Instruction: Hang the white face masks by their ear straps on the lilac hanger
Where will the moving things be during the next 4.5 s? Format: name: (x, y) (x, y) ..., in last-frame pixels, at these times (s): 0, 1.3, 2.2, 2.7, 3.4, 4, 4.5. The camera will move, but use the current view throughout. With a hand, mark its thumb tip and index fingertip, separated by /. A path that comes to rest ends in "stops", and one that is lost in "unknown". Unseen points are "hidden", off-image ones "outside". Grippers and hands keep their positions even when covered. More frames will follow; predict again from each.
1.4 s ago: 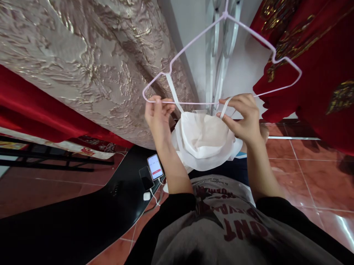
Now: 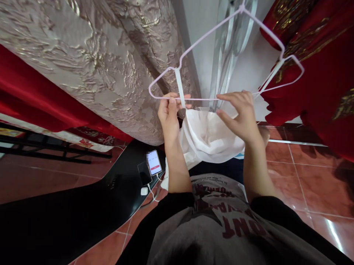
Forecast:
lilac clothes hanger: (231, 60) (225, 61) (241, 62) (234, 62) (234, 62) (232, 60) (231, 63)
white face masks with straps: (211, 135) (214, 138) (224, 140) (205, 135) (211, 138) (216, 136) (219, 136)
left hand: (173, 95)/(178, 100) (167, 90)/(175, 99) (174, 90)/(181, 100) (154, 102)/(155, 99) (171, 72)/(175, 76) (175, 88)/(184, 98) (170, 89)/(179, 100)
right hand: (220, 109)/(220, 99) (258, 101)/(272, 82) (286, 97)/(291, 90) (230, 111)/(233, 105) (228, 113)/(233, 106) (255, 106)/(275, 82) (267, 82)/(281, 69)

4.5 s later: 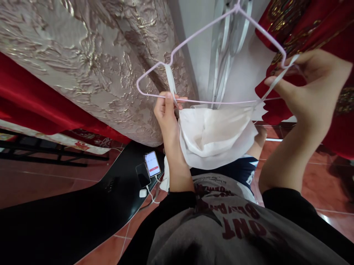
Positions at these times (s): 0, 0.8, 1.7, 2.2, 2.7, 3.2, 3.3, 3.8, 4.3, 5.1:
lilac clothes hanger: (228, 63) (230, 61) (234, 61) (221, 62) (224, 62) (231, 61) (233, 61) (228, 61) (229, 60) (231, 61)
white face masks with straps: (217, 135) hidden (211, 133) (207, 135) (212, 135) (223, 137) (217, 140) (198, 132) (208, 137) (225, 133)
left hand: (168, 89)/(177, 100) (172, 92)/(181, 101) (130, 73)/(143, 66) (163, 90)/(176, 97) (165, 89)/(176, 100) (166, 86)/(179, 100) (169, 88)/(180, 100) (138, 98)/(138, 93) (164, 64)/(171, 73) (169, 91)/(175, 99)

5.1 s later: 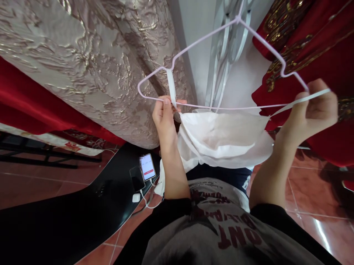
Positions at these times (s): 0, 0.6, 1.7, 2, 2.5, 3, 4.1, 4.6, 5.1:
lilac clothes hanger: (229, 70) (229, 68) (218, 69) (221, 69) (220, 69) (231, 69) stops
white face masks with straps: (222, 138) (210, 141) (194, 136) (210, 142) (209, 137) (215, 145) (206, 145) (207, 144) (219, 140)
left hand: (167, 96)/(173, 104) (168, 96)/(176, 105) (155, 95)/(166, 99) (165, 92)/(175, 104) (164, 92)/(173, 105) (172, 96)/(179, 106) (168, 72)/(172, 83) (169, 95)/(176, 103) (165, 94)/(172, 105)
right hand: (299, 94)/(306, 86) (247, 104)/(247, 91) (213, 119)/(208, 109) (247, 107)/(257, 92) (279, 76)/(290, 56) (247, 105)/(250, 97) (223, 117)/(225, 107) (230, 118)/(237, 101) (279, 88)/(288, 77)

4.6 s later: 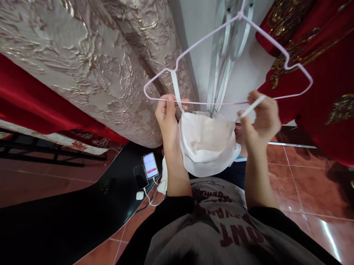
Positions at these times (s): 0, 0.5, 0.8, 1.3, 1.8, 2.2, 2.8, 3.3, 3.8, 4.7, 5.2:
lilac clothes hanger: (231, 65) (232, 67) (227, 66) (231, 64) (226, 67) (228, 67) (219, 66) (221, 65) (218, 67) (225, 67) (231, 67)
white face masks with straps: (208, 143) (220, 138) (208, 142) (205, 136) (205, 141) (195, 136) (209, 144) (217, 134) (206, 141) (206, 137) (210, 139)
left hand: (169, 94)/(176, 101) (165, 92)/(172, 103) (164, 92)/(171, 104) (180, 101)/(184, 106) (161, 93)/(172, 91) (127, 99)/(122, 87) (158, 94)/(165, 104) (158, 94)/(165, 104) (162, 96)/(166, 104) (167, 62)/(148, 31) (157, 79)/(153, 74)
right hand: (232, 116)/(239, 99) (283, 83)/(293, 71) (261, 87)/(293, 50) (214, 113)/(210, 104) (212, 116)/(208, 106) (212, 118)/(208, 106) (259, 102)/(264, 90) (312, 80)/(345, 54) (228, 110)/(226, 103) (235, 111)/(227, 108) (236, 111)/(237, 101)

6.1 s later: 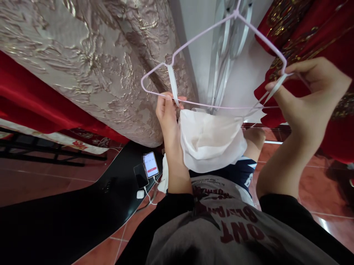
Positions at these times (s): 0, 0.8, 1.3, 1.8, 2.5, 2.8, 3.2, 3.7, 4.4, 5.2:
lilac clothes hanger: (229, 66) (230, 65) (225, 65) (221, 65) (216, 64) (220, 66) (223, 66) (226, 65) stops
white face masks with straps: (212, 140) (209, 139) (198, 135) (211, 140) (210, 138) (210, 138) (220, 136) (211, 143) (200, 137) (207, 142)
left hand: (166, 91)/(172, 100) (177, 110)/(186, 111) (120, 91)/(131, 84) (169, 92)/(177, 99) (166, 90)/(174, 99) (167, 91)/(174, 99) (167, 90)/(175, 99) (174, 92)/(181, 101) (164, 77)/(164, 69) (163, 94)/(172, 102)
right hand: (265, 87)/(276, 72) (217, 116)/(213, 105) (212, 118)/(209, 104) (243, 108)/(250, 91) (254, 95)/(255, 92) (262, 92)/(258, 85) (325, 64)/(343, 55) (230, 105)/(230, 99) (221, 114)/(221, 108) (220, 115)/(218, 107)

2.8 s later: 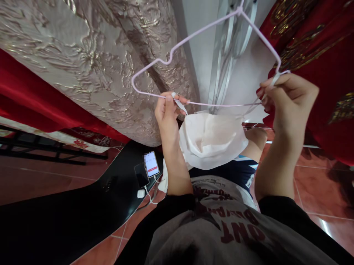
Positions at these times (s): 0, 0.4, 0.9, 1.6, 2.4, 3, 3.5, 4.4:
lilac clothes hanger: (223, 65) (227, 65) (230, 64) (231, 66) (231, 65) (235, 65) (234, 63) (232, 65)
white face masks with straps: (212, 138) (222, 136) (213, 143) (202, 137) (209, 142) (226, 138) (216, 139) (201, 136)
left hand: (169, 90)/(176, 99) (169, 89)/(177, 99) (176, 91)/(183, 100) (166, 76)/(167, 68) (165, 93)/(174, 101) (163, 93)/(174, 103) (165, 91)/(177, 103) (127, 84)/(131, 73)
right hand: (266, 92)/(263, 85) (334, 63)/(353, 54) (233, 105)/(233, 99) (223, 114)/(224, 108) (222, 115)/(221, 106) (298, 77)/(304, 63) (254, 93)/(254, 83) (222, 113)/(216, 106)

